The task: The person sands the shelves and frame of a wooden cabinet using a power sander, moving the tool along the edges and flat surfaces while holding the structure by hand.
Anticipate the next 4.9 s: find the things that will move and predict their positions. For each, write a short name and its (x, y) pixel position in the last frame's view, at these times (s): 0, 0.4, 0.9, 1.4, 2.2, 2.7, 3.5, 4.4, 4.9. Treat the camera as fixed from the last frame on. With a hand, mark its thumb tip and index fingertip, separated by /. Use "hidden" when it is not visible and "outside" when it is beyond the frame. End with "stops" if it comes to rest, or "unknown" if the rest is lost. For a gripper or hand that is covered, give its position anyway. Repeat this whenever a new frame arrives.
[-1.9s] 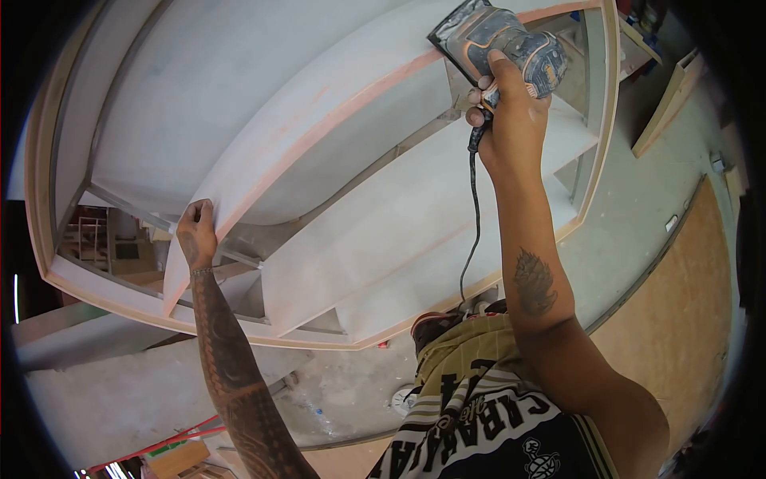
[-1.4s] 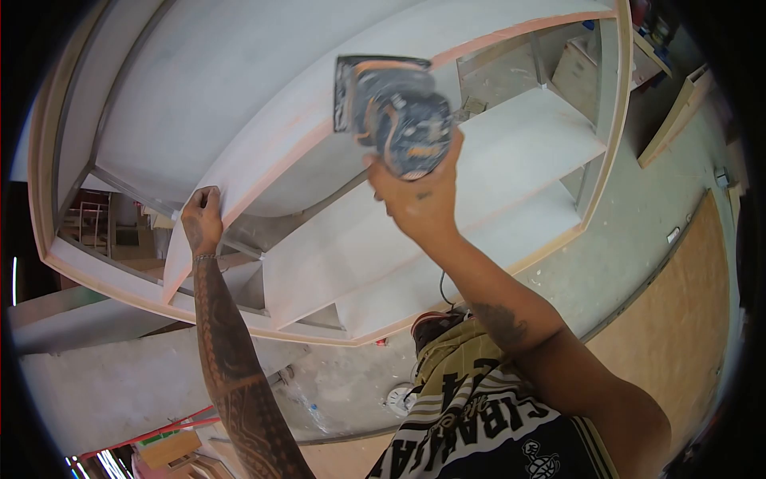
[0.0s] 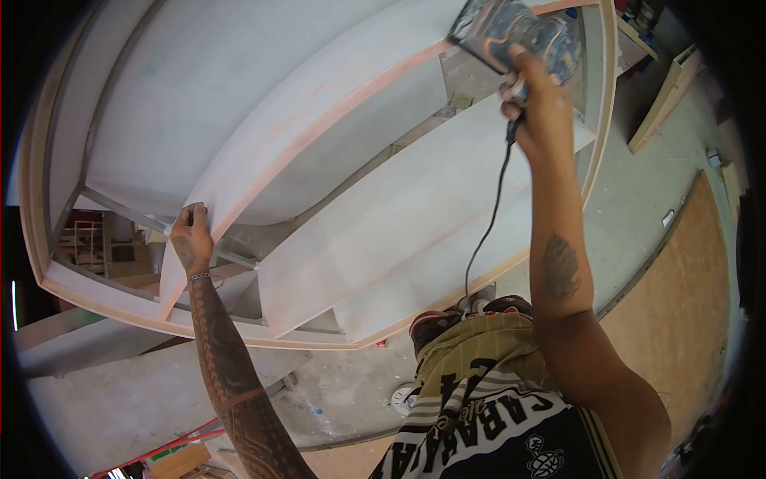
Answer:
gray and orange power sander: (515, 36) (516, 38) (401, 113) (391, 126) (339, 162) (457, 84) (419, 107) (386, 126) (505, 52)
right hand: (516, 49)/(518, 57) (515, 51)/(518, 56) (401, 169)/(438, 106) (401, 182)/(430, 110) (361, 224)/(368, 144) (459, 139)/(486, 85) (420, 167)/(451, 96) (404, 187)/(422, 107) (509, 98)/(527, 68)

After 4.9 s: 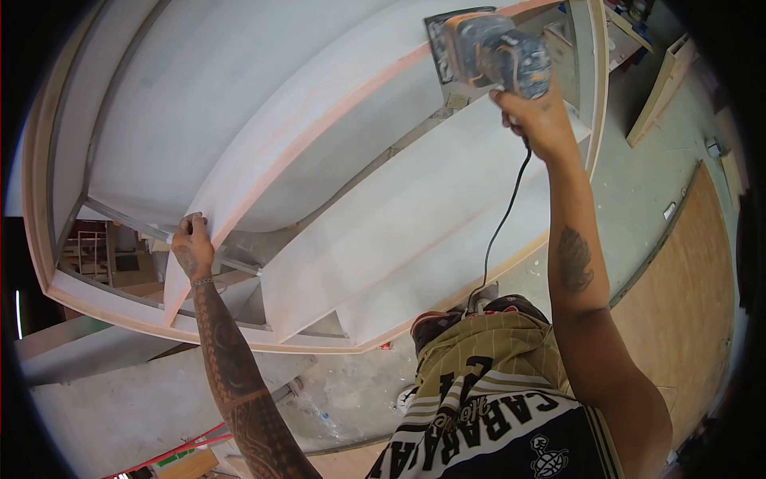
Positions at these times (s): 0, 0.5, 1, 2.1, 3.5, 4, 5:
gray and orange power sander: (488, 50) (459, 71) (431, 92) (397, 122) (373, 138) (374, 138) (510, 48)
right hand: (494, 97)/(512, 65) (468, 120)/(488, 70) (447, 144)/(467, 78) (412, 178)/(428, 102) (390, 196)/(403, 116) (391, 194)/(409, 115) (508, 87)/(526, 69)

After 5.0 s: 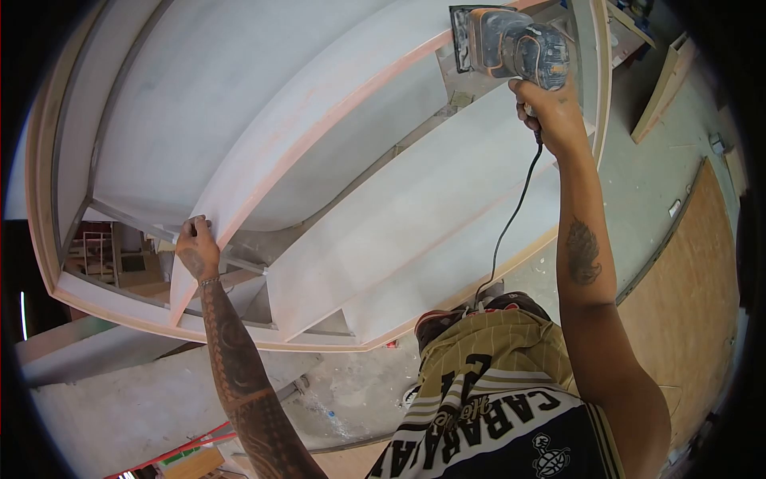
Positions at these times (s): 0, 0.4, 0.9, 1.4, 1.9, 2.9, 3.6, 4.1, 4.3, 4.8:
gray and orange power sander: (511, 46) (391, 119) (384, 129) (529, 30) (459, 71) (506, 30) (549, 14) (518, 12) (487, 30) (482, 37)
left hand: (198, 218)/(203, 217) (198, 218)/(203, 217) (197, 220)/(203, 220) (199, 218)/(203, 218) (200, 217)/(203, 217) (198, 213)/(203, 218) (275, 122)/(265, 133) (280, 122)/(273, 138) (287, 112)/(277, 134) (281, 122)/(272, 137)
right hand: (509, 85)/(528, 66) (401, 177)/(430, 98) (400, 188)/(413, 106) (530, 62)/(539, 52) (463, 123)/(491, 74) (501, 50)/(552, 32) (538, 33)/(578, 9) (511, 28)/(556, 2) (471, 53)/(516, 10) (469, 68)/(520, 6)

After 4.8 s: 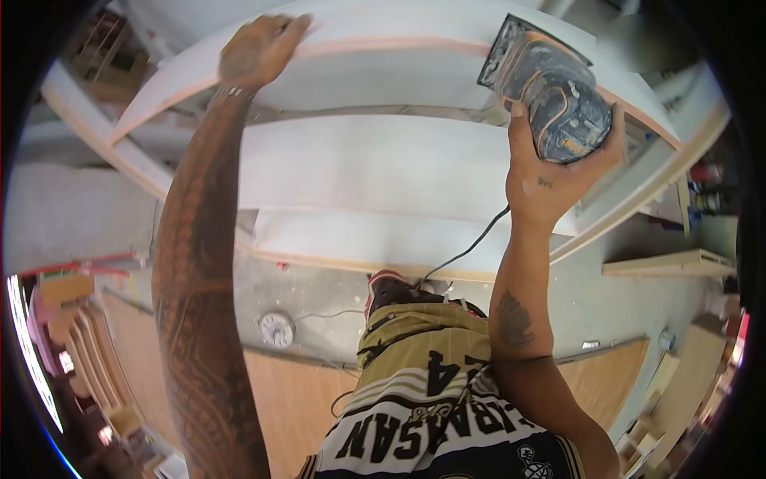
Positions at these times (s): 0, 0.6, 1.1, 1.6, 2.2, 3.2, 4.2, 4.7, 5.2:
gray and orange power sander: (548, 91) (486, 90) (508, 107) (475, 92) (615, 139) (429, 78) (592, 119) (461, 76) (444, 75)
right hand: (508, 104)/(613, 105) (442, 130)/(534, 93) (460, 138)/(559, 118) (426, 145)/(504, 96) (584, 147)/(651, 163) (380, 144)/(442, 72) (554, 133)/(634, 134) (413, 136)/(496, 73) (394, 140)/(456, 66)

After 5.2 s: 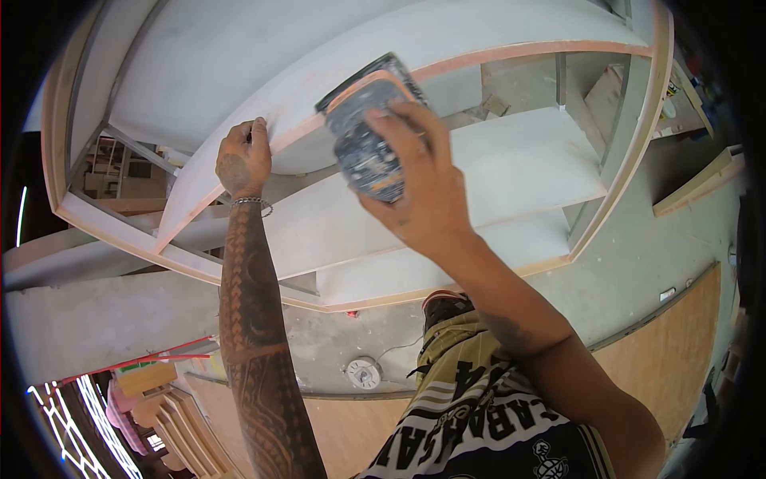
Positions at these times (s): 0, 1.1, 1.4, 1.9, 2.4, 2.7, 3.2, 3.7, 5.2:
gray and orange power sander: (371, 127) (397, 119) (340, 145) (456, 96) (556, 84) (510, 91) (480, 102) (359, 137) (436, 106)
right hand: (365, 194)/(368, 121) (390, 178)/(416, 101) (337, 212)/(319, 148) (440, 153)/(484, 78) (530, 112)/(604, 74) (491, 134)/(556, 78) (464, 147)/(532, 85) (355, 204)/(348, 135) (423, 167)/(463, 92)

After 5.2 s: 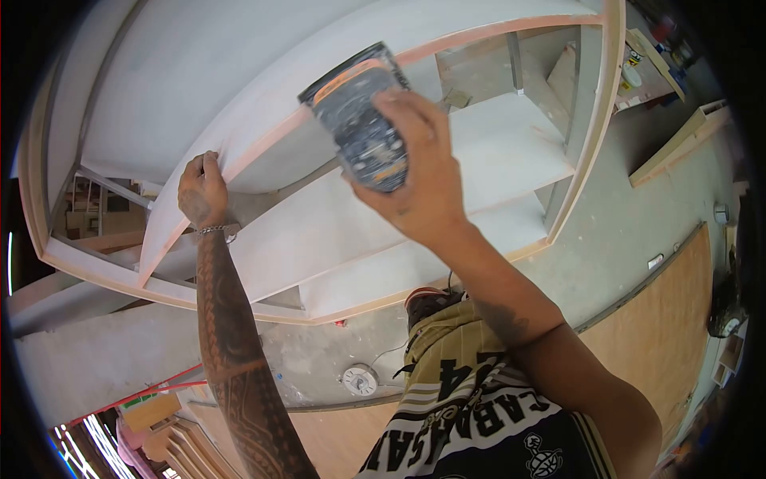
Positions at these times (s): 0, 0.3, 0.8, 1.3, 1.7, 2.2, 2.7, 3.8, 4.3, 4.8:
gray and orange power sander: (359, 117) (485, 69) (503, 69) (544, 59) (561, 55) (408, 95) (540, 50) (565, 56) (476, 74) (500, 59)
right hand: (359, 179)/(380, 99) (468, 106)/(538, 50) (489, 108)/(555, 55) (525, 83)/(588, 50) (540, 74)/(600, 46) (400, 163)/(432, 80) (522, 86)/(585, 43) (552, 86)/(608, 55) (458, 136)/(507, 60) (483, 116)/(532, 47)

